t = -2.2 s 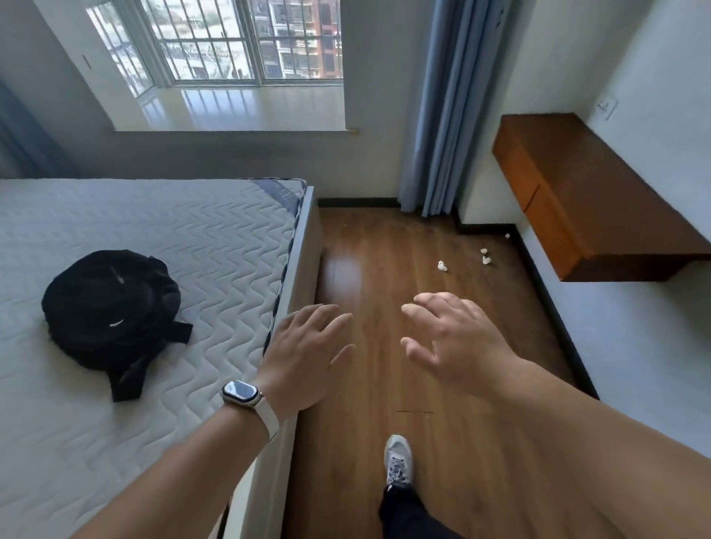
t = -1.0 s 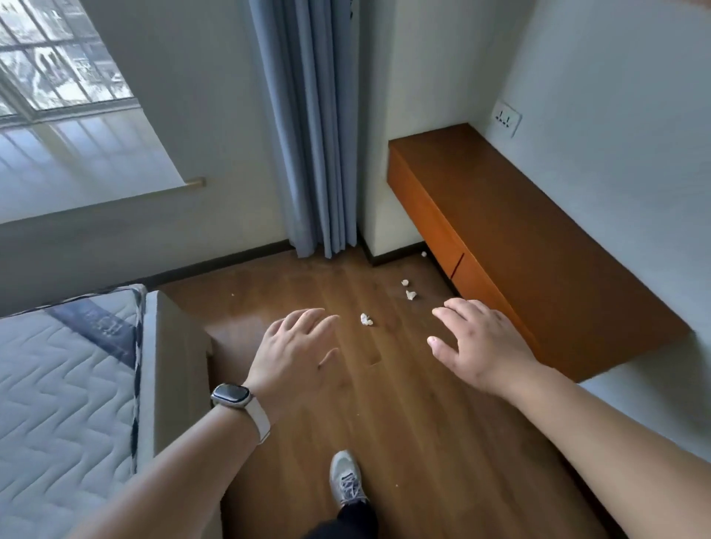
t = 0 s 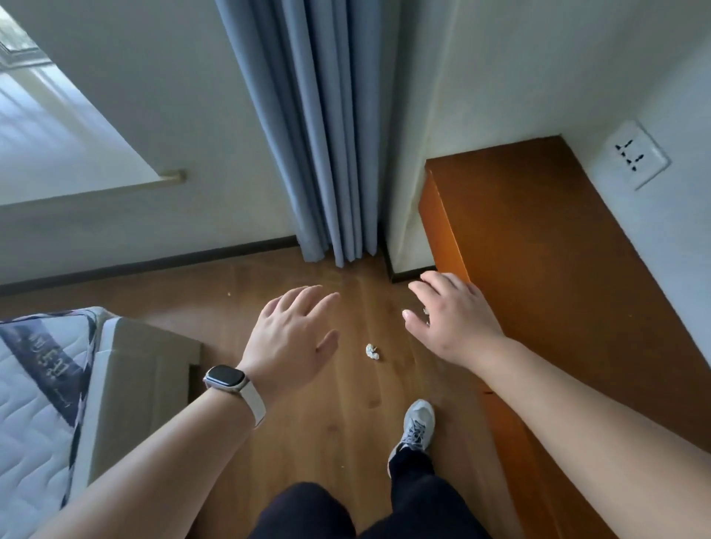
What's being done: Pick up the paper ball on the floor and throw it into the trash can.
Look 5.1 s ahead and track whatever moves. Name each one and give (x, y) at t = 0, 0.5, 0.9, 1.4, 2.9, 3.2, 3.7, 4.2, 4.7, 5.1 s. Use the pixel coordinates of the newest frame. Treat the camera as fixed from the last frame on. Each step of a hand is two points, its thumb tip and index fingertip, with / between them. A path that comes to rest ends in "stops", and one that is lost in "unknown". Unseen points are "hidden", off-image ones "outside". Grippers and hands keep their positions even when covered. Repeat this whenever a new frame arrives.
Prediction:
crumpled white paper ball: (372, 352) (372, 352) (372, 352) (372, 352) (338, 308) (300, 283) (132, 184) (50, 171) outside outside
small white paper ball: (427, 310) (427, 310) (427, 310) (427, 310) (365, 296) (337, 276) (214, 183) (147, 137) (86, 175) outside
left hand: (333, 335)/(331, 296) (342, 290)/(343, 269) (362, 323)/(362, 309) (379, 347)/(378, 333) (340, 313)/(340, 303) (306, 288)/(300, 278) (152, 189)/(136, 178) (79, 175)/(55, 162) (23, 249)/outside outside
right hand: (408, 310)/(414, 288) (375, 290)/(383, 276) (387, 323)/(393, 312) (415, 319)/(419, 309) (363, 300)/(362, 295) (336, 281)/(335, 275) (215, 190)/(210, 179) (147, 147)/(139, 135) (95, 185)/(77, 177) outside

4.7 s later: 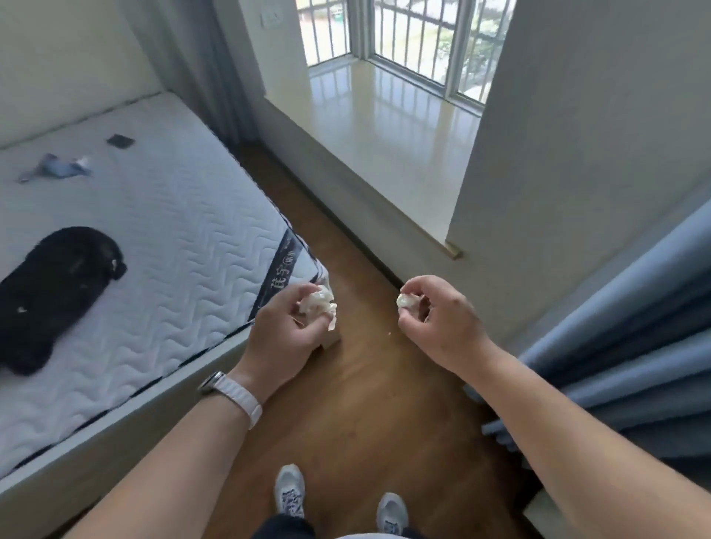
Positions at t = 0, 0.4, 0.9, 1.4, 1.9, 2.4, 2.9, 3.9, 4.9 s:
crumpled white paper ball: (318, 306) (161, 398) outside hidden hidden hidden hidden hidden hidden
small white paper ball: (408, 301) (272, 342) outside hidden hidden outside hidden hidden hidden
left hand: (331, 316)/(326, 299) (186, 396)/(173, 383) outside unknown
right hand: (405, 310)/(402, 298) (278, 347)/(270, 334) (88, 524)/(82, 510) outside outside outside unknown

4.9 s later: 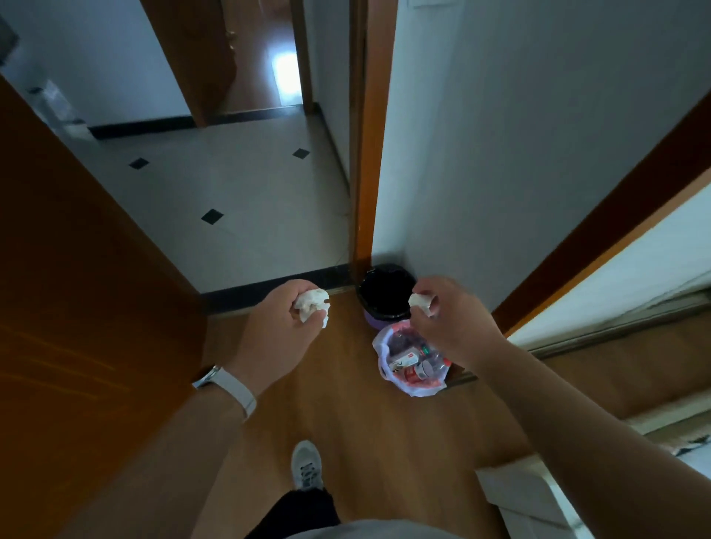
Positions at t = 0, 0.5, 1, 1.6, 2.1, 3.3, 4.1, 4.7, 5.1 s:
crumpled white paper ball: (312, 303) (287, 224) (344, 181) (374, 206) (371, 268) hidden hidden hidden hidden
small white paper ball: (421, 302) (369, 230) (393, 205) (410, 235) (389, 290) hidden hidden hidden hidden
left hand: (325, 311)/(320, 293) (292, 231)/(293, 219) (348, 185)/(351, 178) (377, 211)/(380, 205) (372, 271)/(375, 267) (390, 202)/(403, 198) (404, 178)/(429, 183) (406, 377)/(453, 396) outside
right hand: (414, 308)/(412, 292) (363, 233)/(364, 221) (389, 209)/(390, 203) (407, 236)/(410, 232) (386, 289)/(390, 287) (399, 218)/(413, 220) (410, 189)/(439, 197) (398, 443)/(453, 471) outside

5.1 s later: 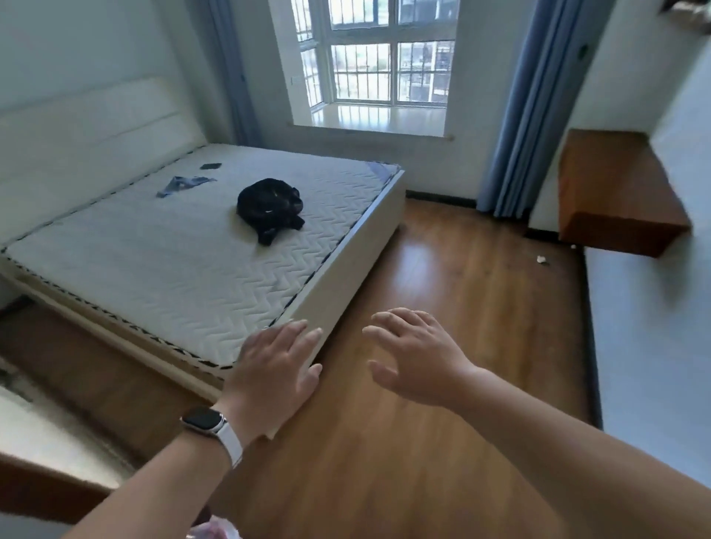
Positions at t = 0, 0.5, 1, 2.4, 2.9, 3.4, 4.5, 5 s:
left hand: (315, 368)/(313, 337) (392, 276)/(395, 262) (386, 214)/(390, 206) (494, 139)/(499, 133) (486, 120)/(491, 113) (500, 113)/(501, 111) (507, 126)/(510, 125) (509, 183)/(512, 180)
right hand: (371, 365)/(369, 336) (443, 279)/(450, 264) (431, 217)/(439, 208) (529, 142)/(535, 144) (514, 118)/(520, 120) (528, 117)/(532, 120) (530, 119)/(535, 124) (528, 185)/(534, 187)

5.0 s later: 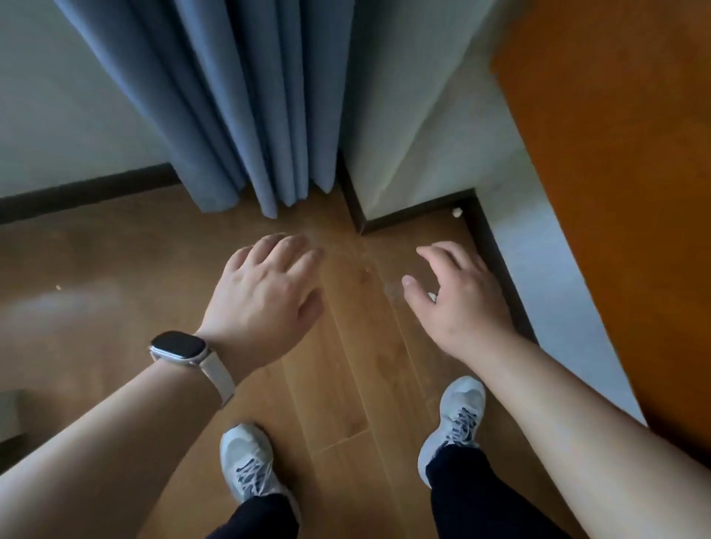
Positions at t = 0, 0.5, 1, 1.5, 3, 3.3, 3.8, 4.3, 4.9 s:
crumpled white paper ball: (432, 297) (432, 297) (432, 297) (407, 290) (247, 281) outside hidden hidden hidden
small white paper ball: (457, 212) (457, 212) (457, 212) (455, 213) (329, 267) (154, 246) hidden hidden hidden
left hand: (315, 292)/(316, 255) (386, 288)/(388, 268) (426, 310)/(439, 290) (408, 288)/(410, 282) (259, 283)/(249, 271) outside unknown
right hand: (409, 277)/(422, 253) (420, 270)/(425, 253) (443, 265)/(450, 249) (447, 230)/(455, 212) (316, 274)/(315, 260) (84, 266)/(62, 243) unknown

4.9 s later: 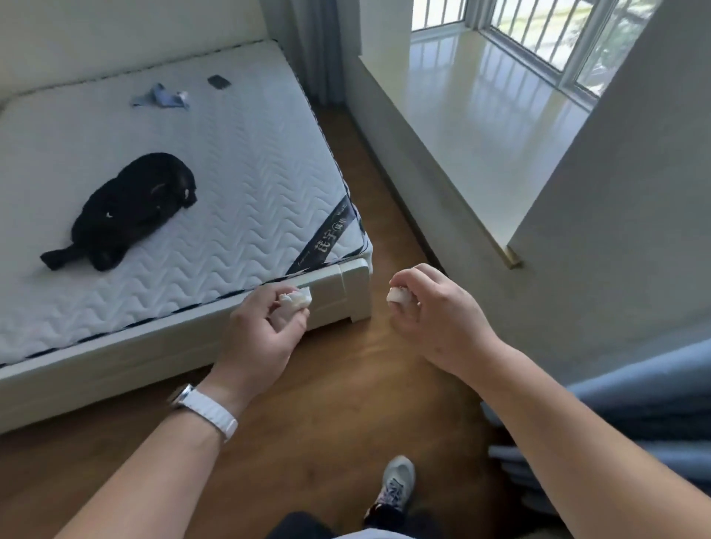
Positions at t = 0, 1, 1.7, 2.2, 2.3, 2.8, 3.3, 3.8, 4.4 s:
crumpled white paper ball: (291, 306) outside outside outside outside outside outside outside outside
small white paper ball: (399, 296) outside outside outside outside outside outside outside outside
left hand: (305, 313)/(300, 299) outside outside outside outside outside outside outside outside
right hand: (395, 301)/(394, 291) outside outside outside outside outside outside outside outside

